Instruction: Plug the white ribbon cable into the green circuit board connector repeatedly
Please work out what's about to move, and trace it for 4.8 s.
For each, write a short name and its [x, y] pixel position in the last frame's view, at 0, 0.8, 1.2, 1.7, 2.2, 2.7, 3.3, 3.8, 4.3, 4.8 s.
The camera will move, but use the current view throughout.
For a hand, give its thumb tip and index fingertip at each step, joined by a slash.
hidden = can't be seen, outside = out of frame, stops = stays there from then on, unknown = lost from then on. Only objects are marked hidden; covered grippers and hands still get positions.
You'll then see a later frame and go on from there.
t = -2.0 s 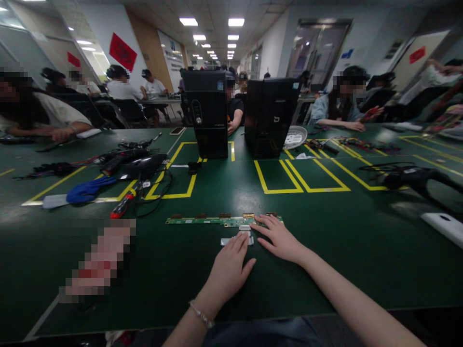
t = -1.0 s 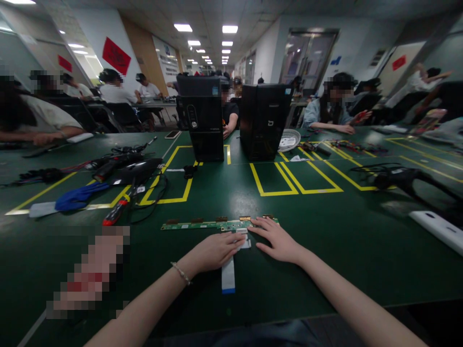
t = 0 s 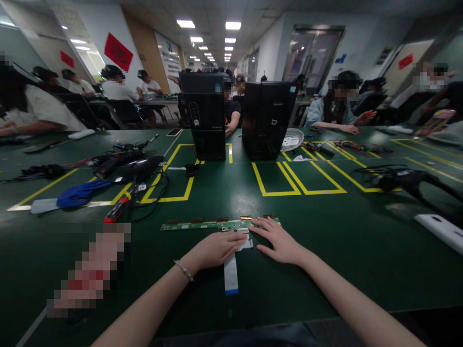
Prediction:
white ribbon cable: [231, 259] [231, 259] [231, 261] [230, 249] [231, 248] [233, 252] [233, 253] [231, 260] stops
left hand: [238, 248]/[250, 241] [232, 241]/[243, 232] [213, 264]/[222, 250] [257, 262]/[248, 240] [252, 261]/[248, 239] [248, 259]/[248, 238] [248, 260]/[249, 237] [194, 268]/[197, 251] stops

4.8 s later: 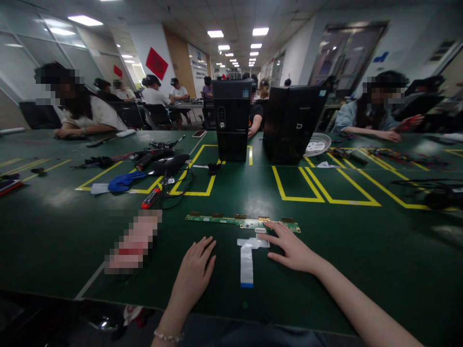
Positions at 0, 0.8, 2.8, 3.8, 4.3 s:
long green circuit board: [242, 222] [326, 230] [421, 229] [422, 233] [422, 233]
white ribbon cable: [247, 255] [310, 247] [395, 233] [377, 258] [243, 266]
right hand: [269, 255]/[259, 236] [339, 267]/[332, 247] [421, 251]/[430, 250] [391, 260]/[386, 249] [252, 280]/[247, 251]

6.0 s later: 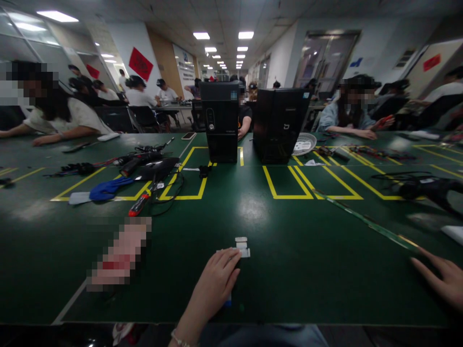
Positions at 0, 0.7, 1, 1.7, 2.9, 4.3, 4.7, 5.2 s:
long green circuit board: hidden hidden [336, 226] [248, 222] [226, 227] stops
left hand: [236, 269]/[244, 254] [241, 268]/[245, 251] [241, 271]/[245, 251] [243, 275]/[247, 255] [248, 266]/[252, 250] [257, 266]/[253, 245] [257, 263]/[254, 244] [255, 261]/[253, 243]

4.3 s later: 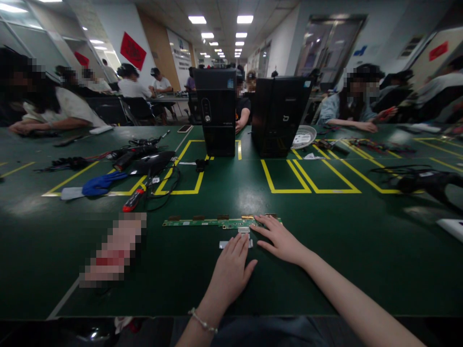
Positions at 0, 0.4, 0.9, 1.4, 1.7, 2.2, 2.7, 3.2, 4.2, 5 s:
long green circuit board: [222, 223] [221, 223] [221, 222] [222, 222] [222, 221] [222, 222] [222, 222] [222, 222] [272, 214] [348, 210]
white ribbon cable: [233, 246] [233, 246] [232, 246] [232, 246] [233, 254] [232, 255] [229, 257] [229, 257] [268, 239] [334, 221]
left hand: [254, 260]/[250, 240] [253, 257]/[250, 239] [252, 255]/[250, 237] [248, 254]/[250, 237] [244, 252]/[250, 237] [246, 253]/[252, 237] [202, 248]/[207, 237] [197, 250]/[202, 236] stops

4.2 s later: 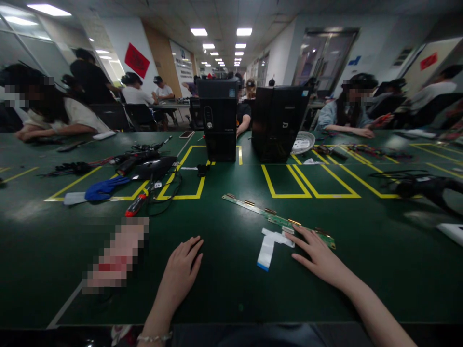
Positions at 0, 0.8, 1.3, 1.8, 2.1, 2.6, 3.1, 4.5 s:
long green circuit board: [275, 219] [348, 215] [386, 213] [383, 208] stops
white ribbon cable: [270, 244] [335, 226] [368, 217] [367, 215] [367, 215] [374, 227] [373, 228] [239, 266]

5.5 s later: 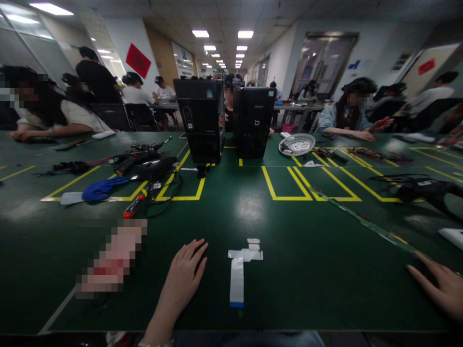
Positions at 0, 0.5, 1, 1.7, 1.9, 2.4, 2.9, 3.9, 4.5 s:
long green circuit board: hidden hidden [333, 227] [245, 225] [238, 227] stops
white ribbon cable: [238, 270] [238, 270] [238, 270] [238, 270] [238, 270] [238, 270] [238, 270] [241, 253] [241, 251]

